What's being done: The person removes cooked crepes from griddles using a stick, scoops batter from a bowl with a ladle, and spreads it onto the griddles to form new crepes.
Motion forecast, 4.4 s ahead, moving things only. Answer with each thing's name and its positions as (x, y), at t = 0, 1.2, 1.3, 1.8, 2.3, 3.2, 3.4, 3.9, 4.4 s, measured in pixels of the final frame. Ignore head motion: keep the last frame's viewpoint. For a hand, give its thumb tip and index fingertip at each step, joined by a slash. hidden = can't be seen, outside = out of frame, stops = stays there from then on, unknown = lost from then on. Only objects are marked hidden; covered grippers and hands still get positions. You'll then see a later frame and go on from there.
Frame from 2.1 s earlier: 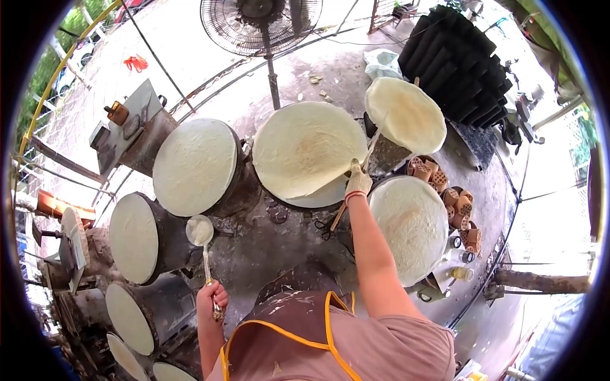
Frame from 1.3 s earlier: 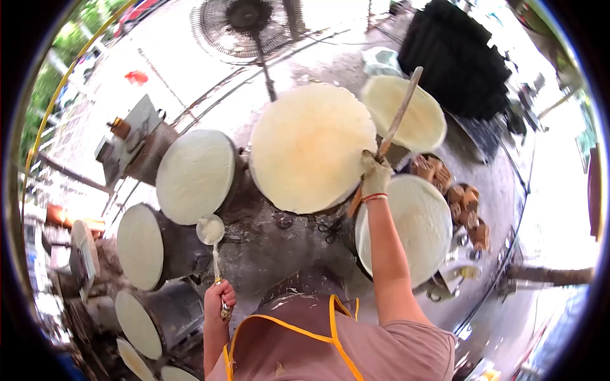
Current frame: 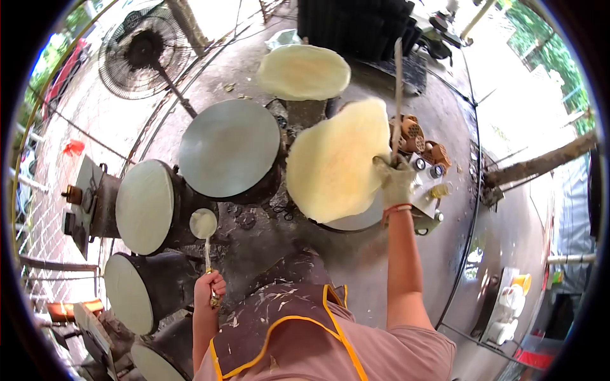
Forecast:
metal ladle: (207, 245) (192, 262) (189, 283) outside outside outside outside outside outside
long flat spreading stick: (396, 124) (249, 100) (222, 149) outside outside outside outside outside outside
large round crepe: (338, 162) (304, 72) stops
left hand: (214, 272)/(212, 276) (215, 278)/(218, 286) (215, 295)/(221, 303) outside outside outside outside outside outside
right hand: (377, 158)/(380, 158) (277, 111)/(276, 105) (249, 157)/(243, 148) outside outside outside outside outside outside

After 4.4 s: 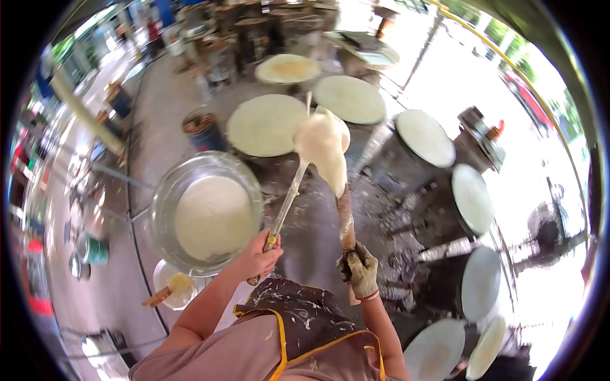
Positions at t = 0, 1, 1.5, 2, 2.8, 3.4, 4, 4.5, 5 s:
metal ladle: (297, 181) outside (447, 371) (466, 353) (468, 337) (487, 331) (453, 331) (427, 343) (428, 351)
long flat spreading stick: (346, 224) outside outside outside (443, 366) (435, 371) outside outside (411, 376)
left hand: (282, 253)/(277, 248) outside (441, 358)/(443, 356) (458, 338)/(461, 337) (465, 311)/(470, 319) (470, 331)/(466, 334) (433, 333)/(436, 329) (403, 342)/(407, 338) (409, 342)/(414, 339)
right hand: (349, 252)/(345, 245) outside outside (418, 379)/(417, 380) (438, 368)/(438, 366) (430, 378)/(428, 374) outside outside outside

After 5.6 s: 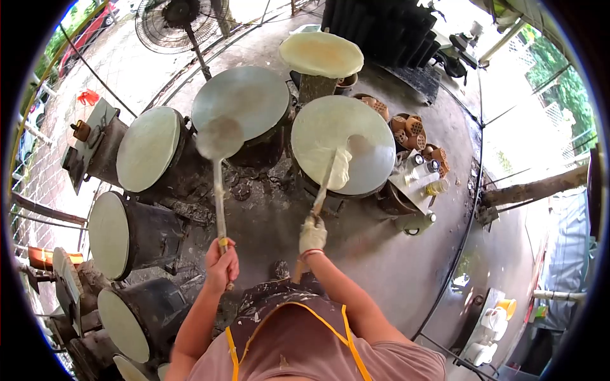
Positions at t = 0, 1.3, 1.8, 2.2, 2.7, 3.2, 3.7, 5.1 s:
metal ladle: (218, 186) (366, 217) (361, 205) (335, 216) (360, 209) (349, 193) (365, 174) (228, 72)
long flat spreading stick: (320, 200) (388, 176) (397, 153) (387, 181) (389, 153) (382, 168) (404, 185) (264, 92)
left hand: (232, 250)/(232, 244) (371, 271)/(370, 261) (360, 261)/(359, 252) (335, 262)/(334, 255) (361, 249)/(360, 244) (355, 228)/(352, 231) (369, 217)/(368, 216) (212, 95)/(214, 89)
right hand: (310, 215)/(310, 213) (391, 196)/(390, 196) (399, 166)/(401, 160) (382, 191)/(382, 186) (396, 161)/(391, 159) (393, 184)/(387, 181) (404, 190)/(400, 187) (262, 96)/(263, 100)

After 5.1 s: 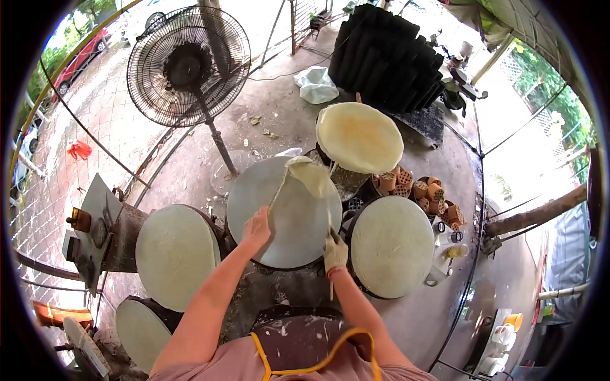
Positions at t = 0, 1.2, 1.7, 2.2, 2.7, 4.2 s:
metal ladle: (279, 189) (229, 208) (213, 215) (185, 241) (193, 279) (182, 345)
long flat spreading stick: (330, 221) (284, 214) (304, 193) (291, 224) (310, 234) (270, 287)
left hand: (264, 221)/(265, 211) (203, 246)/(209, 230) (216, 265)/(210, 253) (220, 288)/(216, 279) (233, 319)/(227, 310) (198, 379)/(198, 371)
right hand: (331, 230)/(327, 228) (294, 223)/(292, 221) (311, 206)/(308, 203) (311, 221)/(307, 222) (331, 229)/(328, 232) (266, 297)/(268, 295)

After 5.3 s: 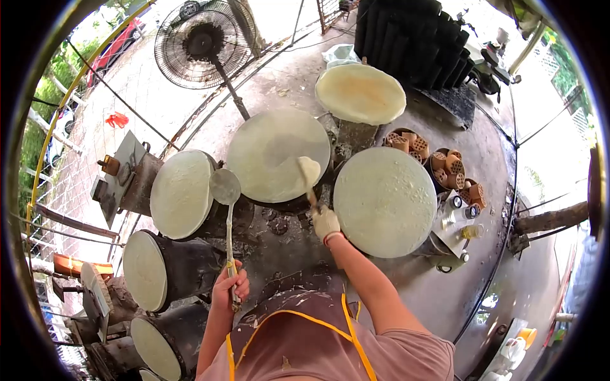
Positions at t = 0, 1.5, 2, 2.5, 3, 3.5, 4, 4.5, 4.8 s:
metal ladle: (230, 227) (216, 215) (236, 215) (232, 200) (218, 206) (140, 273) (124, 325) (122, 310) (119, 273)
long flat spreading stick: (312, 195) (294, 178) (299, 159) (307, 189) (298, 188) (187, 226) (129, 242) (143, 213) (188, 169)
large round crepe: (145, 271) (145, 271) (145, 271) (145, 271) (145, 271) (145, 271) (140, 276) (144, 254) (167, 198)
left hand: (234, 275)/(239, 264) (216, 254)/(220, 247) (235, 249)/(239, 245) (243, 228)/(241, 228) (229, 239)/(232, 235) (153, 290)/(155, 287) (133, 331)/(133, 329) (130, 318)/(131, 316) (125, 286)/(127, 283)
right hand: (314, 213)/(317, 213) (296, 193)/(299, 185) (305, 174)/(306, 169) (316, 197)/(315, 196) (303, 207)/(303, 201) (196, 247)/(199, 246) (132, 250)/(138, 248) (146, 225)/(152, 225) (183, 180)/(190, 178)

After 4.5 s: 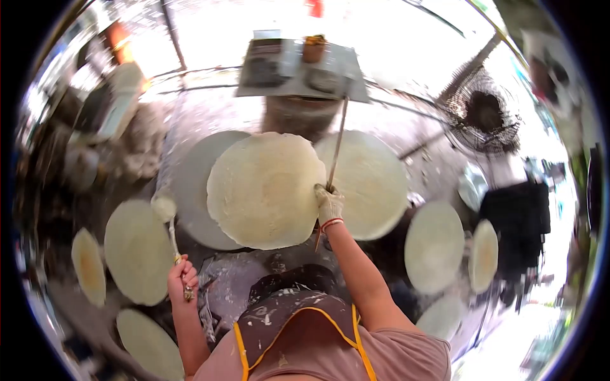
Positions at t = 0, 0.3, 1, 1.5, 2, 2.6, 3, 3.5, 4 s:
metal ladle: (173, 233) (239, 206) (283, 222) (383, 261) (404, 280) outside outside outside outside
long flat spreading stick: (333, 170) (413, 205) (445, 205) (469, 238) (480, 257) (247, 361) outside outside outside
large round crepe: (266, 190) (360, 184) (392, 180) (519, 270) (496, 265) hidden hidden hidden hidden
left hand: (182, 260)/(185, 255) (236, 236)/(241, 233) (285, 254)/(287, 249) (375, 285)/(377, 282) (399, 310)/(398, 304) outside outside outside outside
right hand: (324, 187)/(324, 190) (401, 205)/(401, 206) (433, 205)/(428, 200) (527, 266)/(527, 263) (479, 265)/(480, 262) (277, 364)/(271, 359) outside outside outside

